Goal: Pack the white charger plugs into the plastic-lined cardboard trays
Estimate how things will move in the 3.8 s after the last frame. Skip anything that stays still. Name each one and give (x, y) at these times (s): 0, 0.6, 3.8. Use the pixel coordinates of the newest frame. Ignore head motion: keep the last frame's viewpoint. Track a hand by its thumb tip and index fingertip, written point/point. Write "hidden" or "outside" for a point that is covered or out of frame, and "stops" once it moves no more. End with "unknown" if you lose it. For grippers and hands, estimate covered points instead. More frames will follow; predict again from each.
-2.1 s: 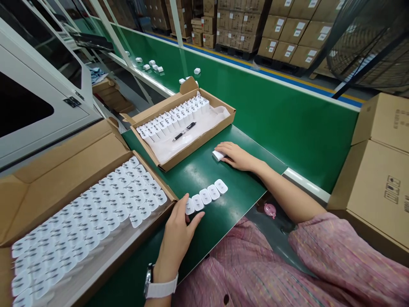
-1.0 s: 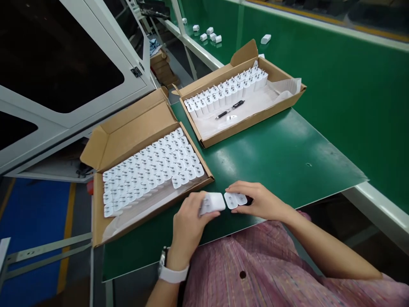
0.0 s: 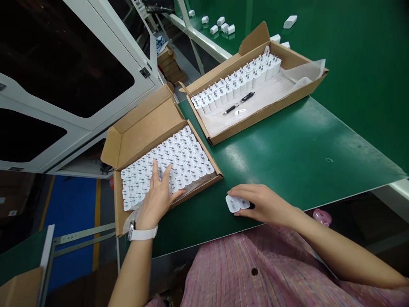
group of white charger plugs: (163, 182) (163, 190) hidden
group of white charger plugs: (237, 203) (228, 208) hidden
left hand: (185, 188)/(171, 164) (235, 219)/(227, 201) (146, 163)/(162, 174)
right hand: (235, 213)/(226, 198) (238, 189)/(233, 184) unknown

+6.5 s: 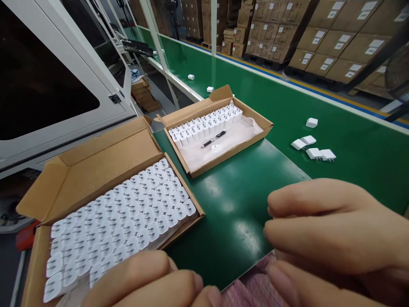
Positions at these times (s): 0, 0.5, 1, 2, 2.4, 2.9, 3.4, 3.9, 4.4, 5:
white charger plug: (298, 144) (298, 144) (298, 144) (327, 162) (353, 160) (345, 172) (352, 175) (291, 166) (231, 213) (246, 227)
white charger plug: (309, 140) (309, 140) (309, 140) (344, 159) hidden hidden hidden (301, 167) (248, 191) (248, 191)
white charger plug: (327, 154) (327, 154) (327, 154) hidden hidden hidden (368, 195) (309, 182) (262, 201) (258, 217)
white charger plug: (314, 153) (314, 153) (314, 153) (314, 153) (314, 153) (352, 187) (357, 191) (308, 169) (258, 185) (250, 201)

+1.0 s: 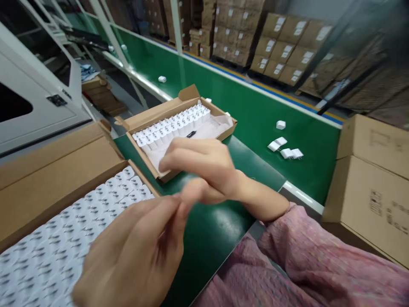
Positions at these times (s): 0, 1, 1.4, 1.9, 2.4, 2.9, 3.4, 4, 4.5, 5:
white charger plug: (273, 146) (283, 153) (299, 149) (296, 159) (300, 161) (255, 161) (207, 215) (221, 225) (220, 223) (216, 225)
white charger plug: (281, 141) (293, 149) hidden hidden hidden (260, 160) (216, 191) (216, 191) (208, 185) (223, 220)
white charger plug: (297, 153) hidden hidden hidden (312, 175) (269, 172) (233, 196) (229, 213) (243, 228) (237, 206)
white charger plug: (286, 153) (286, 153) (286, 153) (319, 172) (311, 175) (271, 171) (233, 187) (226, 201) (232, 190) (219, 182)
right hand: (176, 198)/(168, 183) (279, 152)/(285, 149) (293, 147)/(300, 148) (291, 169)/(296, 155) (296, 166)/(303, 160) (264, 171)/(258, 158) (231, 204)/(225, 179) (232, 222)/(219, 196) (236, 202)/(229, 195) (242, 215)/(226, 202)

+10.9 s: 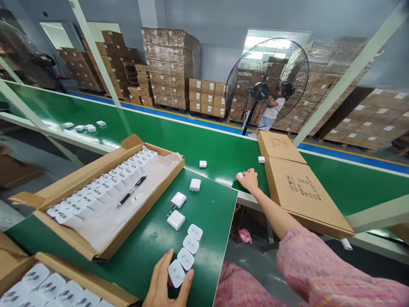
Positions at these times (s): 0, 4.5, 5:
right hand: (238, 176)/(241, 177) (205, 200)/(206, 191) (206, 199)/(207, 189)

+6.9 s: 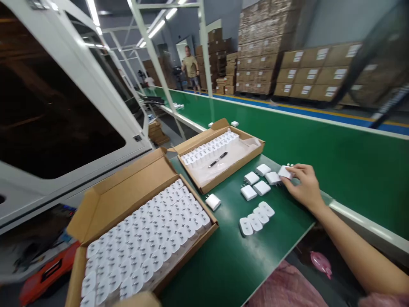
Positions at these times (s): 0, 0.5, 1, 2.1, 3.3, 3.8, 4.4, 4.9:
white charger plug: (246, 226) (246, 226) (246, 226) (206, 262) hidden hidden hidden hidden
white charger plug: (254, 222) (254, 222) (254, 222) (212, 282) hidden hidden hidden hidden
white charger plug: (261, 215) (261, 215) (261, 215) (248, 234) (239, 237) (178, 259) (174, 260) (182, 261)
white charger plug: (267, 210) (267, 210) (267, 210) (257, 231) (246, 235) (189, 242) (190, 251) (192, 250)
white charger plug: (286, 173) (278, 203) hidden (265, 230) (255, 237) (217, 226) (202, 231) (212, 230)
white charger plug: (213, 201) (225, 211) (241, 222) (198, 248) hidden hidden hidden hidden
right hand: (284, 177)/(286, 169) (289, 218)/(278, 205) unknown

